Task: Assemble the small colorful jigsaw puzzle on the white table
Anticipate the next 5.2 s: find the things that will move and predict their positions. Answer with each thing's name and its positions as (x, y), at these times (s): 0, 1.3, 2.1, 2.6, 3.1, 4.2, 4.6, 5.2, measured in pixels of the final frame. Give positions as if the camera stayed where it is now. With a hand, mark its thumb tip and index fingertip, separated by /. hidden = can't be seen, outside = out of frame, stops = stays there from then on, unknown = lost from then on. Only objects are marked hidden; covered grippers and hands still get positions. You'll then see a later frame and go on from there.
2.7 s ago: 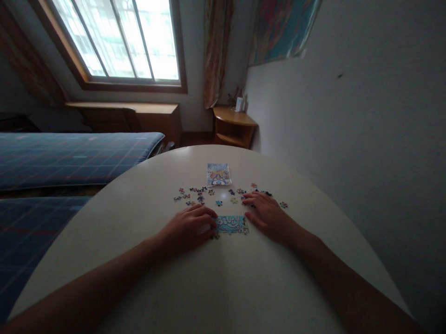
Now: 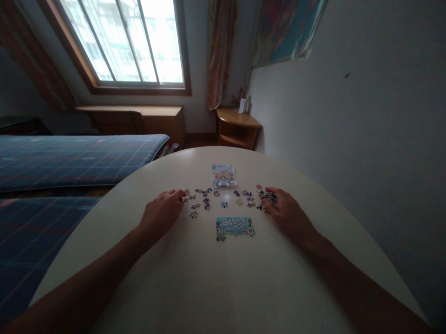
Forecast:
left hand: (180, 201)/(185, 197) (214, 236)/(221, 225) (216, 241)/(226, 235) stops
right hand: (265, 199)/(264, 190) (256, 211)/(252, 208) (253, 210)/(251, 207) (254, 210)/(252, 205) (253, 209)/(246, 195) (268, 199)/(266, 186) (267, 200)/(259, 195) (270, 197)/(264, 196)

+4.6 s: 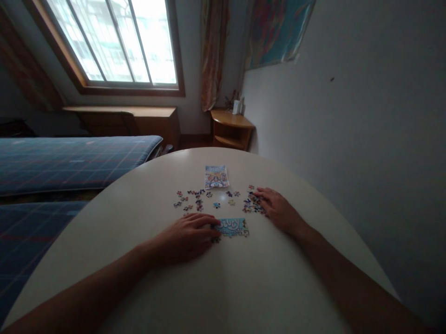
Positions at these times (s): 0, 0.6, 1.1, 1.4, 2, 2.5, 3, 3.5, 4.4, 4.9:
dark purple jigsaw piece: hidden (262, 195) (260, 196) (269, 190) (275, 192) stops
multicolored jigsaw piece: (280, 205) (280, 205) (280, 205) (280, 205) (280, 205) (280, 205) (280, 205) (274, 205) (269, 205) hidden
right hand: (260, 199)/(252, 194) (262, 196)/(257, 195) (258, 197)/(259, 197) (270, 188)/(270, 188) (274, 189)/(276, 189) (278, 192)/(278, 189) (281, 204)/(282, 205) (277, 202)/(274, 202) (271, 203)/(269, 201) (263, 201)/(261, 195)

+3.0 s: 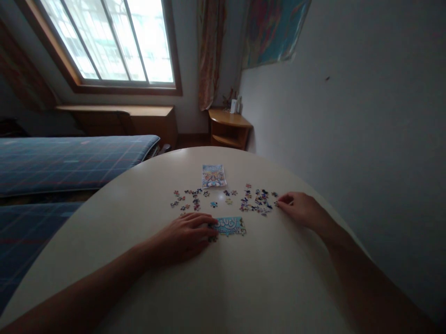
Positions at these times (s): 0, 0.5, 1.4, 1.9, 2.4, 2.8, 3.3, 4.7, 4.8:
green and red jigsaw piece: hidden hidden hidden hidden (261, 197) (247, 200) (219, 238) (217, 256) (217, 256)
multicolored jigsaw piece: (277, 203) (271, 204) (266, 204) hidden hidden hidden hidden hidden hidden
left hand: (204, 241)/(218, 236) (204, 241)/(218, 236) (205, 242)/(218, 236) (204, 241)/(218, 236) (204, 241)/(219, 235) (205, 242)/(215, 236) (205, 242)/(216, 236) (211, 255)/(216, 236) (211, 255)/(216, 236)
right hand: (278, 203)/(279, 204) (274, 201)/(271, 200) (268, 202)/(266, 200) (260, 200)/(258, 194) (259, 199)/(258, 193) (248, 206)/(243, 196) (226, 238)/(217, 240) (222, 257)/(224, 256) (222, 256)/(224, 256)

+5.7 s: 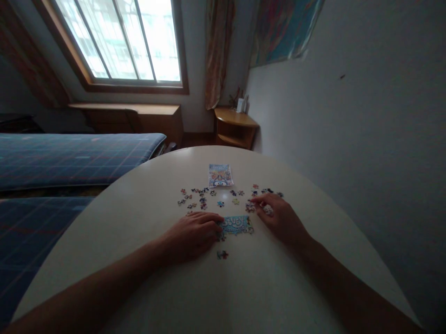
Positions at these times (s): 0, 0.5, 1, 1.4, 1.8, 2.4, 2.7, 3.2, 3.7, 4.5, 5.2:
dark green jigsaw piece: (213, 193) (213, 193) (213, 193) (213, 193) (213, 193) (212, 193) (213, 206) (216, 247) (221, 251) (219, 253) (223, 251)
left hand: (212, 236)/(221, 233) (200, 212)/(205, 210) (195, 204)/(197, 196) (166, 188)/(166, 181) (171, 188)/(173, 182) (204, 220)/(215, 198) (203, 224)/(217, 206) (200, 260)/(216, 259) (202, 259)/(220, 259) (215, 253)/(229, 229) (217, 253)/(229, 224)
right hand: (258, 206)/(251, 203) (272, 197)/(267, 188) (278, 194)/(273, 186) (293, 194)/(292, 189) (289, 194)/(289, 188) (287, 193)/(285, 187) (287, 193)/(286, 187) (287, 194)/(286, 188) (287, 192)/(286, 185) (227, 255)/(225, 252) (225, 258)/(225, 250)

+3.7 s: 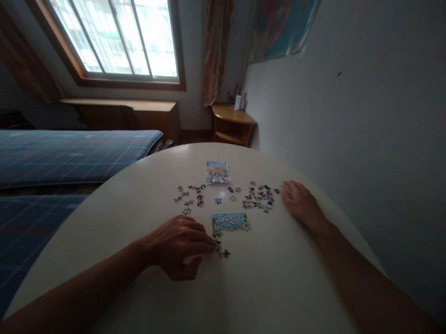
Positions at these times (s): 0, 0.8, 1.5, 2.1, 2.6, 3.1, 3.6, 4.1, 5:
green and red jigsaw piece: (225, 254) hidden hidden hidden hidden hidden (231, 256) (230, 255) (220, 247)
dark green jigsaw piece: (217, 248) (216, 250) (220, 248) (218, 239) stops
left hand: (199, 255)/(217, 255) (212, 250)/(226, 226) (214, 250)/(226, 221) (213, 241)/(225, 223) stops
right hand: (284, 190)/(283, 183) (224, 252)/(222, 249) (222, 254)/(222, 247) (223, 243)/(218, 235) (223, 242)/(220, 244) (223, 243)/(224, 247) (224, 240)/(222, 243) (227, 263)/(227, 258) (221, 252)/(222, 248)

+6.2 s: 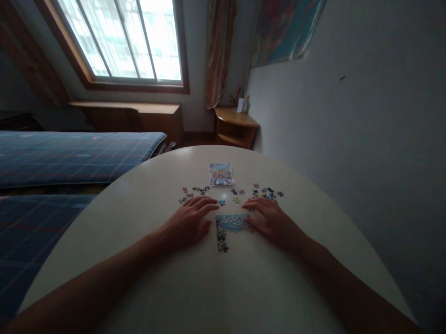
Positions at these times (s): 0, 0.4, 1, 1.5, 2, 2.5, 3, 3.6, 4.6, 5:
partly assembled blue jigsaw section: (233, 224) (233, 224) (233, 224) (233, 224) (233, 224) (233, 224) (233, 224) (233, 224) (235, 217) (235, 215)
green and red jigsaw piece: (223, 249) (223, 249) (223, 249) (223, 249) (223, 249) (223, 249) (223, 249) (223, 249) (224, 241) (225, 239)
left hand: (207, 221)/(220, 209) (197, 203)/(203, 196) (200, 204)/(204, 197) (201, 205)/(204, 199) (199, 203)/(203, 197) (214, 233)/(223, 226) (214, 245)/(226, 239) (214, 246)/(227, 240) (215, 238)/(227, 231) (215, 239)/(227, 230)
right hand: (246, 219)/(243, 209) (264, 197)/(263, 190) (259, 202)/(258, 195) (260, 202)/(259, 195) (271, 194)/(265, 191) (252, 208)/(247, 201) (255, 210)/(249, 206) stops

